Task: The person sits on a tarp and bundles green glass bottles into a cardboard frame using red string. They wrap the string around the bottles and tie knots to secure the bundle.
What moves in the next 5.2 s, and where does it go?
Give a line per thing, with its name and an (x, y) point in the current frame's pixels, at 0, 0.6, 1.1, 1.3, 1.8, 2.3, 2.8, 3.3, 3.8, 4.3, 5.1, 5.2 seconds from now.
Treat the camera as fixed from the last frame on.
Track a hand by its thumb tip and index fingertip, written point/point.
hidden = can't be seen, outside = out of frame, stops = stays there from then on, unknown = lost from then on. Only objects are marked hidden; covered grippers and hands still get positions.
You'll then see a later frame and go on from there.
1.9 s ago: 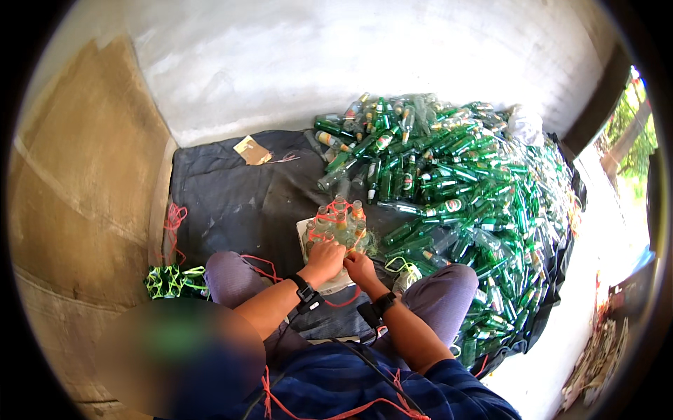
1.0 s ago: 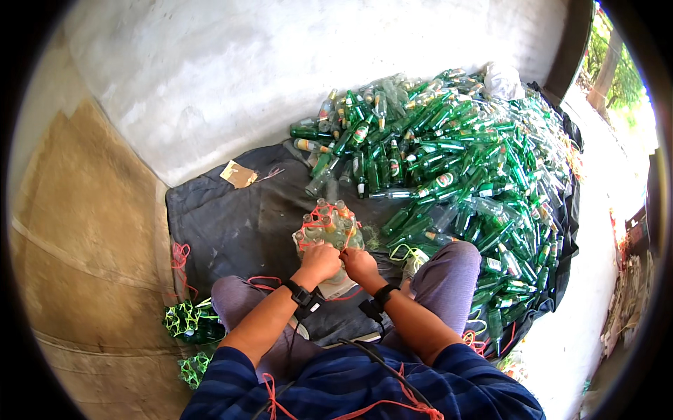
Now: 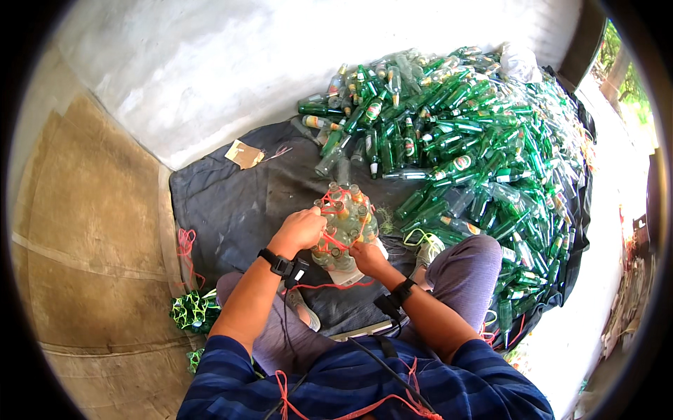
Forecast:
left hand: (320, 231)/(318, 231) (330, 219)/(329, 218) (327, 223)/(330, 221) (324, 223)/(326, 221) (336, 260)/(312, 228) (345, 252)/(309, 222) (326, 249)/(304, 209) (319, 248)/(309, 205) (321, 242)/(324, 231) (330, 241)/(328, 240) (330, 235)/(329, 234) (329, 235)/(328, 233)
right hand: (350, 250)/(354, 253) (349, 251)/(349, 251) (353, 254)/(346, 253) (354, 254)/(348, 254) (355, 250)/(355, 251) (352, 249)/(353, 249) (342, 250)/(344, 251) (336, 256)/(339, 255) (339, 254)/(341, 253) (339, 253)/(343, 252) (338, 247)/(339, 242) (338, 244)/(340, 236)

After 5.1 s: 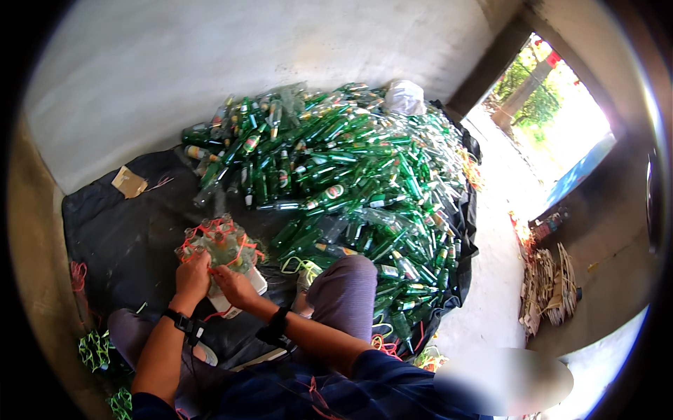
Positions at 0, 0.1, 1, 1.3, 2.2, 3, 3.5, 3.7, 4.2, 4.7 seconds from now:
red string: (210, 270) (210, 268) (216, 267) (218, 269) (224, 270) (229, 276) (237, 272) (236, 268) (232, 265) (225, 268)
left hand: (207, 265)/(206, 264) (206, 265)/(205, 263) (204, 265)/(206, 263) (206, 267)/(207, 262) (220, 272)/(211, 262) (224, 273)/(223, 270) (227, 270)/(228, 269) (228, 271)/(228, 272) (220, 270)/(216, 269) (206, 266)/(207, 265)
right hand: (215, 276)/(216, 271) (215, 273)/(217, 266) (229, 270)/(223, 267) (230, 272)/(226, 270) (234, 279)/(232, 277) (234, 281)/(233, 282) (237, 277)/(239, 277) (237, 274)/(241, 277) (240, 275)/(240, 275) (233, 273)/(236, 274)

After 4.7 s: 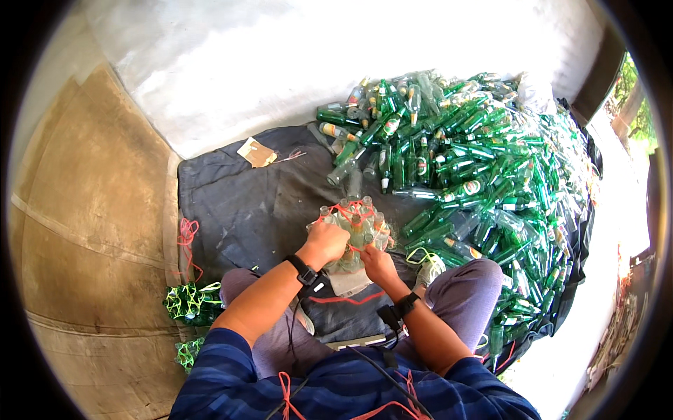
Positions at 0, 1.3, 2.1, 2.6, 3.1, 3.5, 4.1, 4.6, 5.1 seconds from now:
red string: (355, 249) (345, 240) (347, 239) (355, 250) (367, 251) (360, 242) (361, 247) (365, 245) (368, 240)
left hand: (337, 244)/(338, 243) (326, 220)/(327, 220) (334, 220)/(330, 215) (351, 231)/(351, 227) (354, 248)/(356, 246) (350, 250)/(352, 246) (350, 253)/(355, 248) (350, 250)/(359, 235) (368, 242)/(365, 236)
right hand: (362, 255)/(364, 256) (359, 253)/(358, 254) (361, 255)/(360, 253) (364, 254)/(362, 254) (376, 255)/(381, 256) (365, 238)/(357, 242) (371, 236)/(375, 248) (374, 230)/(375, 242) (374, 224)/(369, 234)

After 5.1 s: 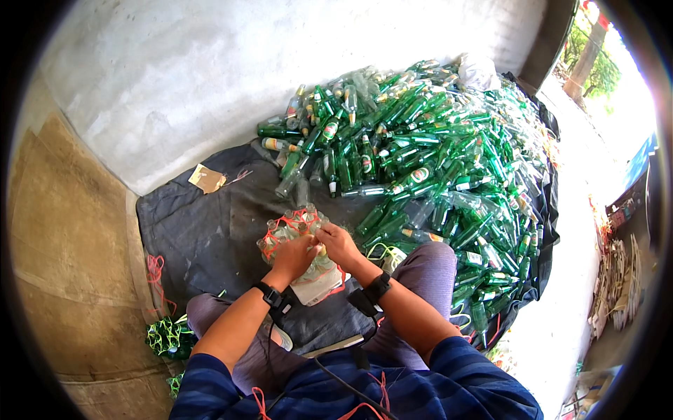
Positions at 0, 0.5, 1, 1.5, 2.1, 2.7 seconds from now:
red string: (318, 247) (320, 241) (323, 243) (328, 246) stops
right hand: (319, 230)/(317, 240) (325, 226)/(319, 234) (323, 223)/(317, 229) (330, 224)/(326, 228) (333, 223)/(330, 229) (328, 230)/(329, 235)

